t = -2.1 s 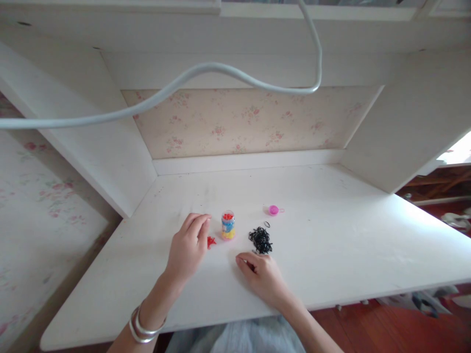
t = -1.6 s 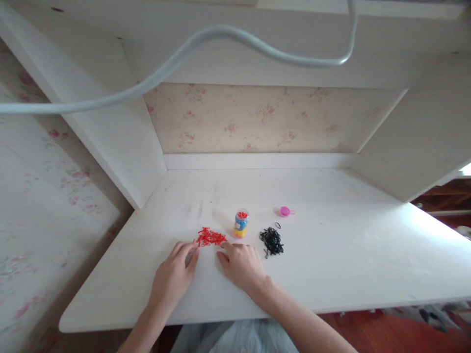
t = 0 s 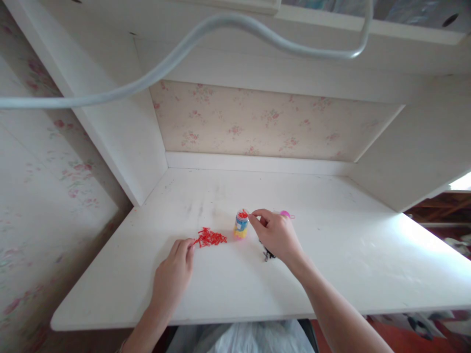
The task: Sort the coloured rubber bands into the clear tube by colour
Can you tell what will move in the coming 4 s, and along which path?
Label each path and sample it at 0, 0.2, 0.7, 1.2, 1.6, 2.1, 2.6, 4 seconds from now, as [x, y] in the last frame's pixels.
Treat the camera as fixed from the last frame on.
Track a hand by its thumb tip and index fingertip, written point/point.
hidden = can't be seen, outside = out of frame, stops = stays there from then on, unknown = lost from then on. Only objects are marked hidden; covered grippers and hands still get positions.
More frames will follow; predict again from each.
red rubber band: [196, 241] [196, 241] [197, 242] [197, 240] [209, 230] [252, 214] hidden hidden
left hand: [192, 248]/[193, 244] [191, 248]/[193, 244] [191, 248]/[193, 245] [192, 248]/[193, 244] [207, 238]/[210, 233] [248, 216]/[250, 213] [228, 217]/[229, 215] [192, 252]/[193, 247]
right hand: [254, 216]/[251, 222] [255, 217]/[251, 222] [250, 222]/[246, 214] [249, 223]/[245, 216] [263, 232]/[258, 231] [262, 261]/[254, 265] [262, 261]/[254, 265] [214, 249]/[213, 251]

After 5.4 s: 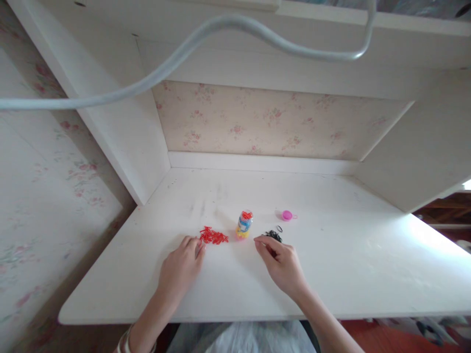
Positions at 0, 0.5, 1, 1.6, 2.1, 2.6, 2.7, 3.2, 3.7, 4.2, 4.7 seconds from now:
red rubber band: [202, 242] [202, 240] [241, 217] hidden hidden hidden hidden hidden hidden hidden hidden
left hand: [201, 246]/[199, 246] [197, 246]/[197, 247] [244, 217]/[243, 220] [234, 221]/[246, 212] [233, 227]/[250, 218] [236, 225]/[248, 221] [234, 224]/[249, 219] [230, 221]/[249, 215] [204, 231]/[213, 225] [197, 254]/[201, 249] [191, 248]/[190, 243]
right hand: [259, 244]/[254, 245] [262, 262]/[255, 264] [263, 261]/[256, 265] [265, 262]/[256, 265] [264, 261]/[256, 265] [264, 262]/[255, 265] [264, 262]/[255, 265] [263, 262]/[255, 265] [252, 263]/[243, 266] [234, 249]/[230, 247] [230, 246]/[231, 249]

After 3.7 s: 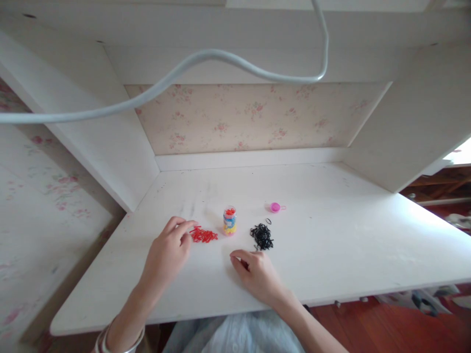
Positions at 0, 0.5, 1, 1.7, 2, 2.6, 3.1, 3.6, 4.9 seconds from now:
red rubber band: hidden hidden hidden [215, 236] [212, 235] [217, 241] [222, 241] [211, 247] [229, 215]
left hand: [187, 231]/[197, 224] [186, 254]/[189, 249] [179, 249]/[179, 244] [182, 248]/[184, 248] [181, 248]/[183, 248] [183, 249]/[184, 248] [183, 251]/[186, 246] [211, 259]/[212, 252] [204, 254]/[206, 255]
right hand: [237, 257]/[230, 261] [221, 246]/[218, 244] [218, 243]/[220, 246] [216, 243]/[219, 240] [215, 241]/[217, 241] [224, 242]/[224, 245] [228, 246]/[228, 246] [219, 247]/[217, 255] [234, 221]/[233, 222]

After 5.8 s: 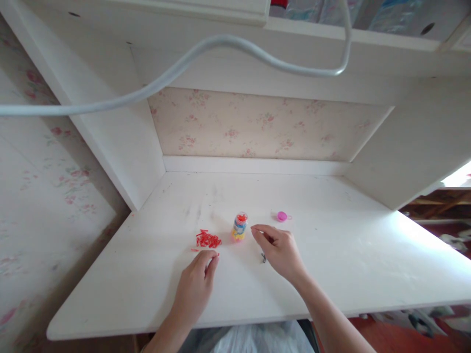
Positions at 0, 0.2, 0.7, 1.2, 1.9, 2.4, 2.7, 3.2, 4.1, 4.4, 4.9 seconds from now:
red rubber band: [218, 255] [227, 241] [250, 217] hidden hidden hidden hidden hidden hidden hidden hidden
red rubber band: [195, 250] [195, 250] [195, 250] [195, 250] [195, 250] [195, 247] [206, 250] [244, 215] hidden hidden hidden
left hand: [216, 259]/[218, 257] [225, 247]/[227, 244] [247, 220]/[247, 218] [242, 217]/[242, 215] [186, 254]/[185, 249] [184, 254]/[182, 248] [184, 254]/[182, 249] [187, 256]/[184, 249] stops
right hand: [256, 232]/[250, 234] [255, 254]/[249, 260] [258, 263]/[250, 267] [259, 264]/[250, 268] [215, 261]/[216, 268] [200, 253]/[200, 254] [209, 254]/[208, 260] [249, 216]/[245, 220] [251, 229]/[242, 217] [248, 230]/[241, 217] [244, 221]/[243, 217]

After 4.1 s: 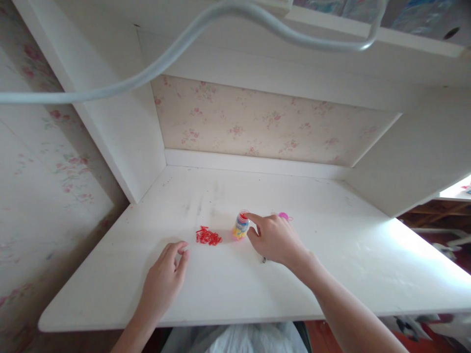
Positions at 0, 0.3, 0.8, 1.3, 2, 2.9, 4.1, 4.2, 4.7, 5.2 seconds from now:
red rubber band: hidden hidden hidden hidden hidden [200, 229] [201, 220] [206, 216] [250, 214] hidden
left hand: [187, 253]/[186, 246] [187, 253]/[186, 247] [188, 253]/[187, 247] [188, 253]/[188, 247] [190, 255]/[190, 250] [198, 230]/[199, 230] [201, 221]/[205, 222] [207, 218]/[210, 217] [248, 211]/[250, 212] [239, 212]/[245, 212]
right hand: [255, 229]/[245, 216] [251, 229]/[245, 216] [248, 220]/[247, 216] [245, 227]/[243, 216] [246, 224]/[244, 214] [248, 269]/[240, 272] [249, 270]/[242, 275] stops

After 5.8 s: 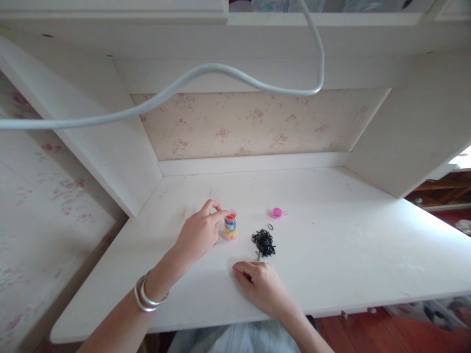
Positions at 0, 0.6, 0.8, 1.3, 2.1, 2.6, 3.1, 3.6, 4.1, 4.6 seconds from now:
red rubber band: hidden hidden hidden [213, 245] [229, 212] [229, 211] [229, 216] [225, 216] hidden hidden
left hand: [215, 219]/[232, 214] [202, 220]/[212, 216] [194, 238]/[201, 233] [191, 261]/[196, 256] [191, 263]/[197, 257] [191, 263]/[197, 258] [191, 263]/[197, 258] [191, 264]/[197, 258] [192, 263]/[197, 258] [206, 245]/[211, 246]
right hand: [239, 270]/[235, 277] [218, 250]/[215, 248] [218, 250]/[215, 251] [220, 250]/[214, 249] [232, 215]/[232, 213] [234, 212]/[234, 210] [236, 216]/[231, 219] [237, 222]/[226, 217] [239, 226]/[228, 218] [241, 224]/[228, 217]

